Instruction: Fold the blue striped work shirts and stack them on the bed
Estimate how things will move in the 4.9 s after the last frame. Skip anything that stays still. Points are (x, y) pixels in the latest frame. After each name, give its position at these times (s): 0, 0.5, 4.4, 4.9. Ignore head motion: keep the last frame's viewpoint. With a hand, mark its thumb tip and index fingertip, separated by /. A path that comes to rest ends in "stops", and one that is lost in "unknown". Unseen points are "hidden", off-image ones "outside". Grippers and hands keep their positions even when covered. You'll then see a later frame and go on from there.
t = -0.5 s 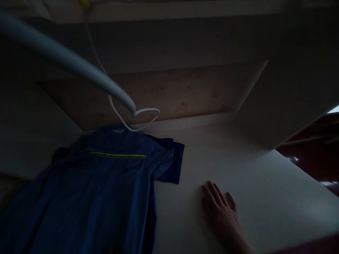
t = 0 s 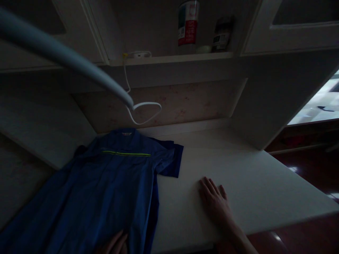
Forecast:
medium blue striped work shirt: (103, 194) (103, 194) (181, 193) (180, 187)
right hand: (202, 192)/(201, 181) (199, 181)/(196, 181) (233, 238)/(216, 204) (181, 157)/(181, 150)

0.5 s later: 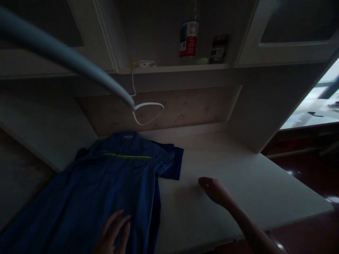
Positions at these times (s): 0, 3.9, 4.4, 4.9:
medium blue striped work shirt: (106, 194) (182, 196) (181, 190) (179, 192)
right hand: (199, 182)/(196, 183) (233, 240)/(216, 206) (182, 160)/(181, 153) (170, 161)/(171, 154)

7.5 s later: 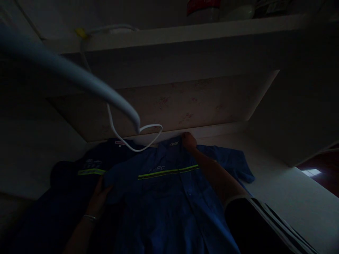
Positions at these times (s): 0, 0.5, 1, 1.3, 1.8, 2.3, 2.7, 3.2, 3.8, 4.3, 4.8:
medium blue striped work shirt: (177, 205) (176, 220) (189, 212) (192, 210) (202, 223) (191, 227) (190, 227) (191, 228) (192, 209) (184, 203) (187, 204)
left hand: (114, 182)/(103, 175) (109, 184)/(111, 178) (114, 185)/(115, 181) (117, 182)/(117, 174) (169, 195)/(172, 189) (157, 198)/(151, 190) (151, 205)/(150, 199) (162, 198)/(158, 192) (156, 180)/(150, 170) (250, 196)/(242, 181) (252, 206)/(245, 187)
right hand: (183, 135)/(183, 136) (172, 153)/(173, 145) (143, 163)/(140, 160) (142, 167)/(138, 166) (174, 177)/(167, 175) (161, 178)/(158, 163) (171, 170)/(162, 162) (173, 169)/(166, 160) (237, 159)/(240, 157) (238, 159)/(240, 160) unknown

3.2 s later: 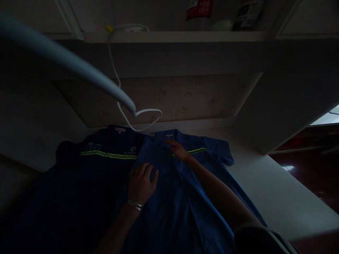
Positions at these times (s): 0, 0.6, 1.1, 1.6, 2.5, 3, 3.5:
medium blue striped work shirt: (180, 194) (182, 184) (176, 180) (178, 180) (175, 177) (172, 178) (171, 176)
left hand: (158, 171)/(155, 167) (152, 161)/(147, 154) (227, 172)/(223, 162) (229, 180)/(225, 167) (227, 183)/(225, 172) (224, 181)/(223, 172) (223, 180)/(222, 172)
right hand: (168, 152)/(162, 145) (222, 146)/(225, 145) (224, 148)/(225, 149) unknown

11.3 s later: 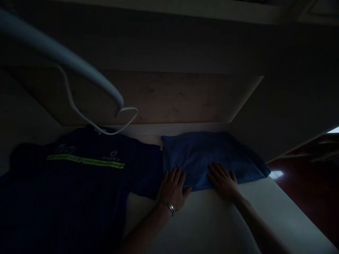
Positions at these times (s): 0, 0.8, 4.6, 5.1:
medium blue striped work shirt: (209, 159) (196, 191) stops
dark navy striped work shirt: (71, 198) (23, 247) (137, 223) (142, 217)
left hand: (192, 189)/(187, 173) outside/(98, 249) unknown
right hand: (210, 175)/(209, 165) (150, 163)/(153, 158) (178, 229)/(176, 232) (179, 231)/(176, 229)

